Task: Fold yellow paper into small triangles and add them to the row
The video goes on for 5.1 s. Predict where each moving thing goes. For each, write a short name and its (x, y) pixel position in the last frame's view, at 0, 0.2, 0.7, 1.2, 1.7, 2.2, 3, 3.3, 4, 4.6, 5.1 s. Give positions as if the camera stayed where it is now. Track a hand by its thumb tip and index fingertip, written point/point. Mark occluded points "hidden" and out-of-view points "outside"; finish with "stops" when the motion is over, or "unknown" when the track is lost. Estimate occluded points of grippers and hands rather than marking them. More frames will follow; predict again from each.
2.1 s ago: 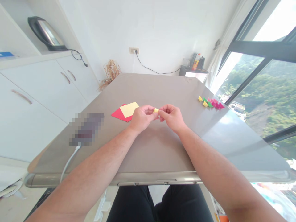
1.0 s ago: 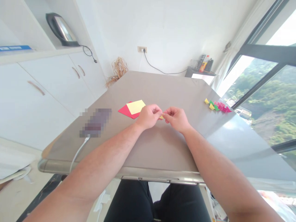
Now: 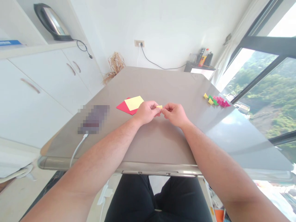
left hand: (161, 109)/(160, 111) (160, 110)/(159, 113) (160, 107)/(160, 109) (162, 110)/(163, 111) (161, 111)/(163, 109) (162, 111)/(164, 110) (158, 108)/(159, 102) (159, 109)/(161, 104) (161, 108)/(162, 105) (161, 108)/(159, 105) (158, 111)/(157, 116)

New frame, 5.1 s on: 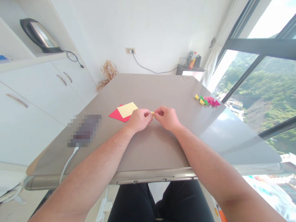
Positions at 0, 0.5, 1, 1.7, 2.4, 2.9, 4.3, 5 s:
left hand: (152, 115)/(151, 121) (153, 117)/(153, 122) (154, 115)/(156, 119) (153, 116)/(154, 118) (153, 113)/(154, 115) (154, 111)/(154, 115) (154, 110)/(151, 113) (154, 111)/(151, 108)

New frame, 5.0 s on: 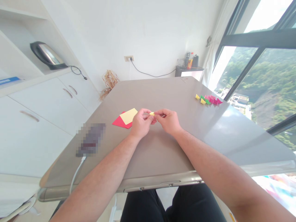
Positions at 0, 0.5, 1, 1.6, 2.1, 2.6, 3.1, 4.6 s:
left hand: (155, 116)/(152, 113) (153, 116)/(152, 116) (154, 117)/(153, 117) (156, 116)/(154, 114) (154, 116)/(154, 118) (150, 111)/(149, 113) (146, 109)/(145, 111) (155, 116)/(152, 114)
right hand: (155, 117)/(154, 116) (155, 116)/(152, 118) (157, 117)/(154, 121) (156, 115)/(157, 119) (155, 118)/(156, 120) (159, 116)/(159, 115) (158, 114)/(160, 114) (155, 117)/(154, 118)

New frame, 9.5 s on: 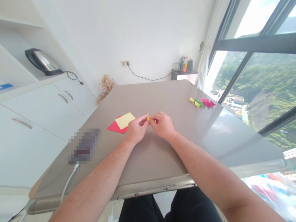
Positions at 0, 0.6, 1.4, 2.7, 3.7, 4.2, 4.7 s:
small folded yellow paper: (149, 118) (150, 117) hidden (148, 120) (146, 119) (172, 100) (193, 103)
left hand: (150, 121)/(149, 114) (151, 122)/(151, 115) (150, 119)/(151, 119) (146, 116)/(147, 117) (142, 115)/(144, 115) (149, 120)/(149, 121) (150, 121)/(150, 124)
right hand: (151, 120)/(150, 122) (153, 118)/(152, 123) (151, 121)/(151, 125) (151, 120)/(151, 124) (151, 121)/(147, 120) (176, 104)/(174, 104) (197, 106)/(194, 106)

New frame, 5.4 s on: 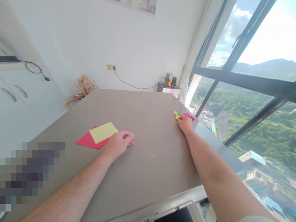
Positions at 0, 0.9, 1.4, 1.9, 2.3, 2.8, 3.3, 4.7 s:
right hand: (180, 120)/(178, 119) (171, 119)/(169, 121) (137, 133)/(136, 135) (184, 121)/(183, 118) (184, 120)/(181, 119) (184, 119)/(182, 120) (183, 119)/(182, 118) (179, 119)/(178, 120)

